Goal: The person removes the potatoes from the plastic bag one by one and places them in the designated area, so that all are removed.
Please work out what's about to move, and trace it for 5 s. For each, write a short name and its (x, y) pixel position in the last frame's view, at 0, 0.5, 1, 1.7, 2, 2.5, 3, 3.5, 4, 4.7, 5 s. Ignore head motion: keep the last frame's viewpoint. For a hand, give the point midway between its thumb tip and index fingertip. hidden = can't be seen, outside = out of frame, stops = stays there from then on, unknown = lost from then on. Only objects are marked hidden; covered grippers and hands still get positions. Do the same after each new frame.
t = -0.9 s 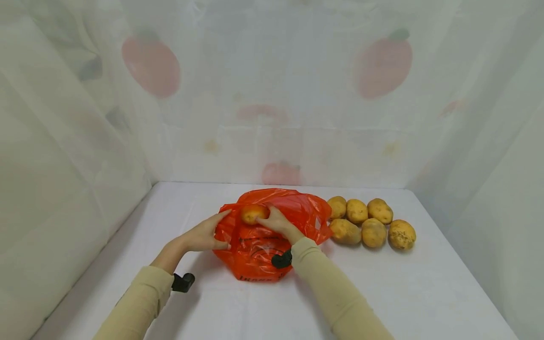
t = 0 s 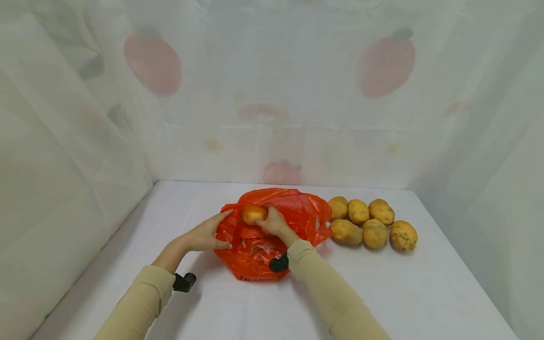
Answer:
yellow potato: (254, 214) (257, 217) (258, 220) (261, 220) (265, 220) (273, 223) (289, 225) (311, 229) (331, 235) (352, 247) (354, 253)
right hand: (251, 213) (254, 213) (254, 217) (257, 219) (260, 218) (271, 221) (289, 224) (312, 229) (333, 236) (354, 247) (356, 253)

